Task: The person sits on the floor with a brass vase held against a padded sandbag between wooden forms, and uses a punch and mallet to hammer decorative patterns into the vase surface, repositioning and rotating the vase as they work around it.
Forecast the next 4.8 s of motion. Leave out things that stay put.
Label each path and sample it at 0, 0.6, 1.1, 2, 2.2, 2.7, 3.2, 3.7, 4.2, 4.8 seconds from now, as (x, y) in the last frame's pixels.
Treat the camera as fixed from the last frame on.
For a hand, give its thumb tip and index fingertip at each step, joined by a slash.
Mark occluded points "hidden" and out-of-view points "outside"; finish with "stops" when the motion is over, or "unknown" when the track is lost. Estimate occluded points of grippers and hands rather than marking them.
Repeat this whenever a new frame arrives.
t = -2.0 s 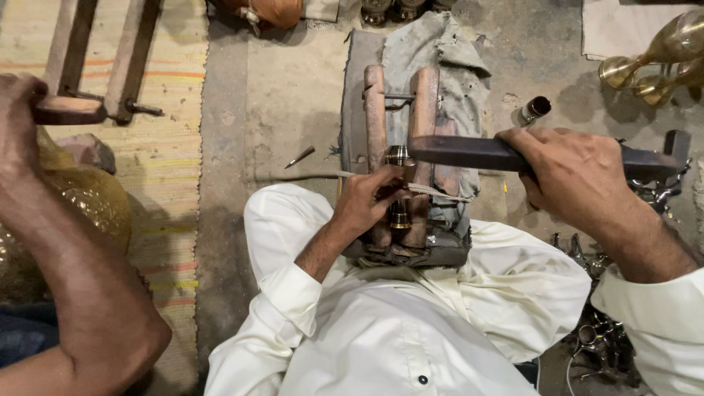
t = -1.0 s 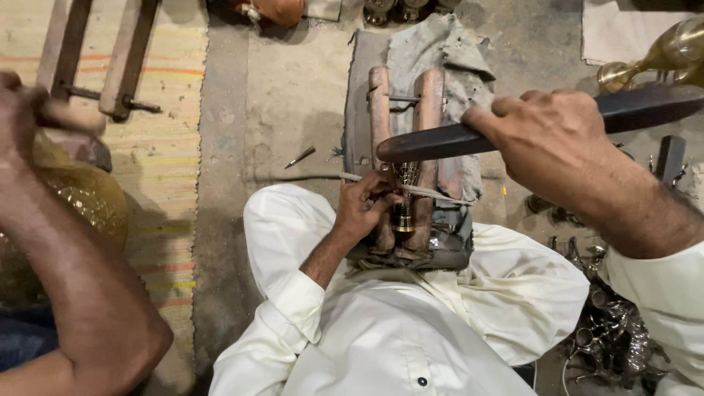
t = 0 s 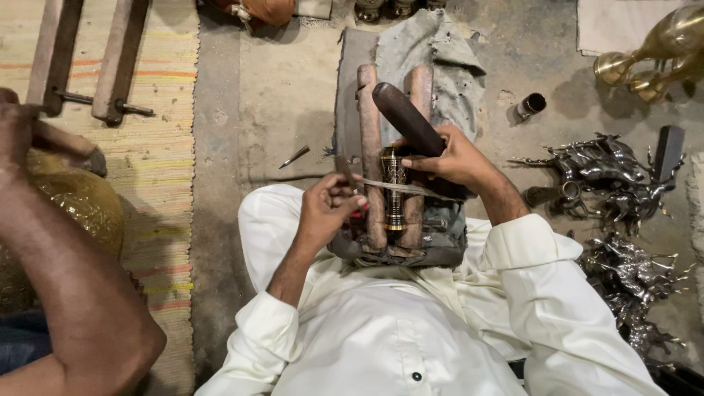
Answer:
dark wooden mallet stick: (424, 137) (480, 154) (525, 164) (515, 142) (514, 134) (529, 140) (499, 125) (508, 118) (509, 112) (529, 103)
small metal punch: (347, 175) (406, 168) (405, 170) (401, 174) (401, 174) (386, 174) (378, 177) stops
left hand: (361, 200)/(358, 178) (407, 192)/(394, 170) (402, 188)/(400, 163) (401, 192)/(395, 167) (403, 192)/(396, 170) (392, 191)/(388, 172) (384, 191)/(385, 176) (385, 193)/(385, 179) (386, 191)/(383, 181) (388, 194)/(385, 186)
right hand: (403, 166)/(396, 150) (467, 179)/(474, 144) (514, 181)/(512, 145) (516, 159)/(506, 137) (513, 151)/(506, 131) (517, 150)/(508, 128) (488, 133)/(461, 110) (495, 120)/(462, 105) (486, 114)/(465, 102) (490, 110)/(470, 99)

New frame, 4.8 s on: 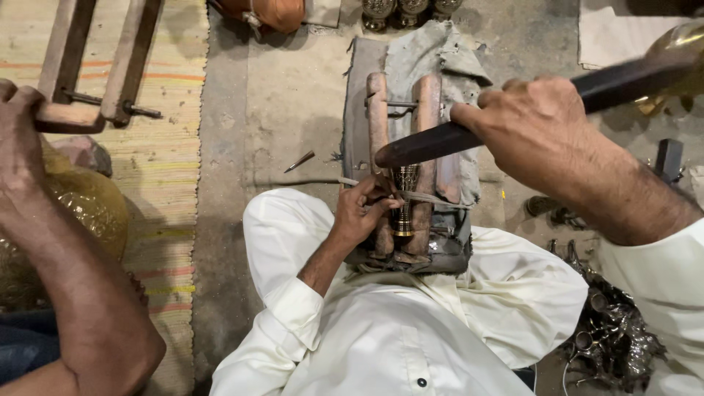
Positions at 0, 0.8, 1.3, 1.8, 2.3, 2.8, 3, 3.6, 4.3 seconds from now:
dark wooden mallet stick: (536, 113) (422, 148) (488, 164) (538, 179) (546, 176) (547, 165) (537, 156) (511, 132) (499, 115)
small metal punch: (385, 188) (339, 183) (416, 178) (416, 180) (411, 181) (408, 180) (407, 181) (387, 183) (382, 184)
left hand: (393, 200)/(390, 192) (357, 206)/(353, 188) (415, 201)/(409, 173) (410, 200)/(410, 175) (406, 200)/(405, 174) (407, 199)/(401, 175) (407, 199)/(401, 175) (393, 199)/(393, 187) (391, 199)/(388, 190)
right hand: (498, 120)/(477, 108) (406, 179)/(399, 156) (471, 193)/(470, 166) (520, 192)/(517, 154) (522, 181)/(513, 152) (531, 166)/(520, 146) (527, 163)/(521, 143) (499, 136)/(487, 119) (484, 122)/(465, 110)

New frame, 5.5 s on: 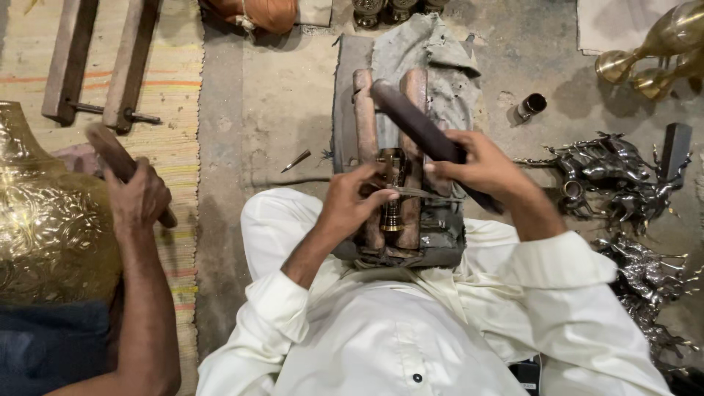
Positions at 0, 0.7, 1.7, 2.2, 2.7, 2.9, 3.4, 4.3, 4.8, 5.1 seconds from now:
dark wooden mallet stick: (437, 145) (489, 184) (531, 186) (451, 291) stops
small metal punch: (385, 185) (416, 174) (373, 180) hidden hidden hidden hidden hidden hidden hidden
small engraved black brass vase: (391, 190) (390, 188) (390, 188) (390, 188) (390, 188) (390, 188) (418, 164) (611, 385) (573, 369) (573, 369)
thin grey holding strap: (409, 191) (409, 191) (409, 194) (401, 189) (399, 216) (387, 232) (400, 225) (388, 224) (385, 224) (376, 228)
left hand: (394, 195)/(388, 170) (410, 195)/(410, 168) (393, 191)/(385, 168) (358, 190)/(361, 176) (374, 224)/(375, 212) (378, 243)/(378, 222) (376, 239)/(372, 222) (352, 239)/(344, 232) (348, 240)/(335, 233) (340, 242)/(325, 237)
right hand: (428, 172)/(424, 152) (482, 206)/(494, 176) (508, 203)/(517, 182) (462, 240)/(465, 226) (416, 219)/(424, 215) (399, 211)/(417, 187) (418, 180)/(425, 157) (601, 386)/(616, 377) (590, 346)/(600, 359) outside

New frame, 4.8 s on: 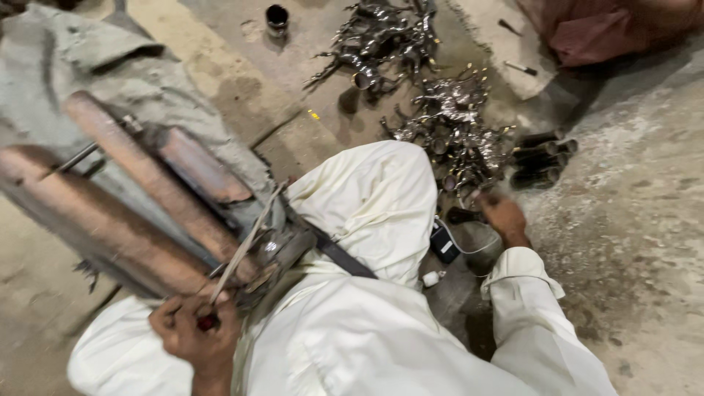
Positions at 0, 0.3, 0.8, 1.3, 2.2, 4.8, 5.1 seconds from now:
small striped black brass vase: hidden hidden hidden (555, 225) (232, 264) (208, 198) (208, 191)
black smartphone: hidden (564, 142) (564, 142) (564, 142) (574, 166) hidden hidden
thin grey holding strap: (249, 241) (248, 244) (246, 247) (233, 250) (179, 259) outside outside
left hand: (222, 293)/(203, 299) (218, 300)/(199, 309) (217, 303)/(201, 315) (210, 293)/(193, 305) (247, 271)/(226, 252) (199, 205)/(170, 207) (200, 226)/(176, 202)
right hand: (466, 189)/(479, 190) (525, 180)/(560, 158) (534, 178)/(559, 172) (607, 215)/(599, 224) (568, 170)/(624, 167) (512, 145)/(524, 139) (500, 130)/(508, 124)

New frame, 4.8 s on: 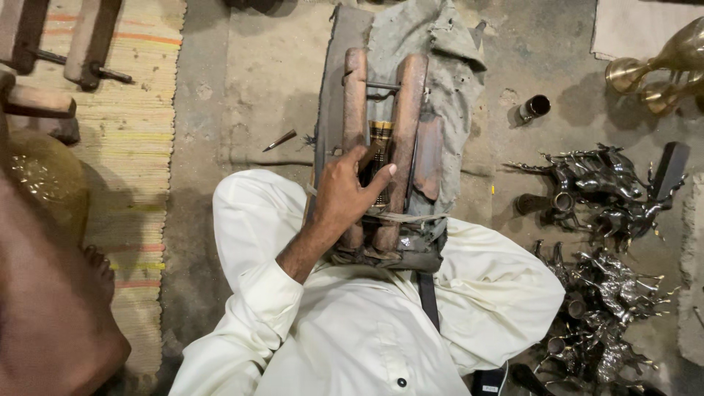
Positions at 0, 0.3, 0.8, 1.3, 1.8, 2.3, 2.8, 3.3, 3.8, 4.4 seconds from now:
small striped black brass vase: (378, 165) (391, 162) (384, 183) (389, 182) (389, 182) (385, 174) (386, 162) stops
metal divider compass: hidden hidden hidden hidden (468, 170) (447, 194) (430, 182) (430, 177) stops
left hand: (393, 168)/(369, 151) (388, 181)/(393, 155) (357, 209)/(381, 180) (306, 253)/(302, 247) (318, 258)/(315, 242) (398, 179)/(378, 121) (395, 167)/(380, 112) (394, 174)/(381, 119) (392, 163)/(381, 119) (383, 183)/(395, 153)
right hand: (639, 364)/(657, 372) (642, 341)/(655, 344) (443, 190)/(447, 174) (425, 171)/(436, 158) (473, 172)/(475, 163) (434, 206)/(432, 188) (420, 192)/(432, 166) (422, 191)/(432, 163) (420, 185)/(429, 158) (420, 189)/(414, 176)

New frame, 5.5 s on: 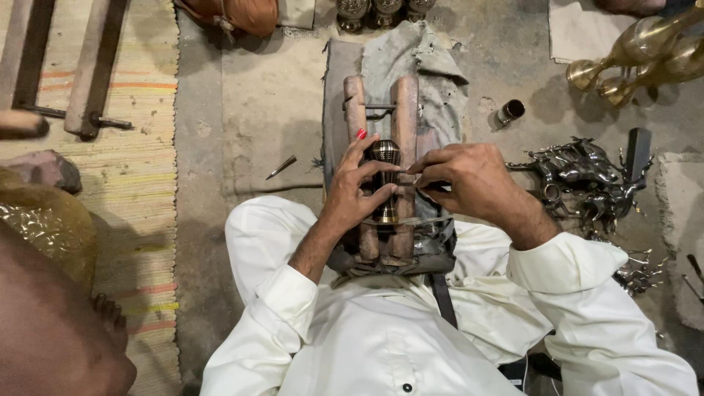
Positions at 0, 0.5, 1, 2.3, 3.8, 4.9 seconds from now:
left hand: (396, 189)/(394, 169) (383, 203)/(395, 170) (388, 195)/(390, 153) (394, 176)/(384, 136) (395, 169)/(385, 134) (383, 166)/(383, 139)
right hand: (429, 194)/(419, 182) (431, 194)/(421, 183) (421, 189)/(415, 174) (416, 181)/(413, 160) (422, 189)/(417, 175) (417, 191)/(419, 173)

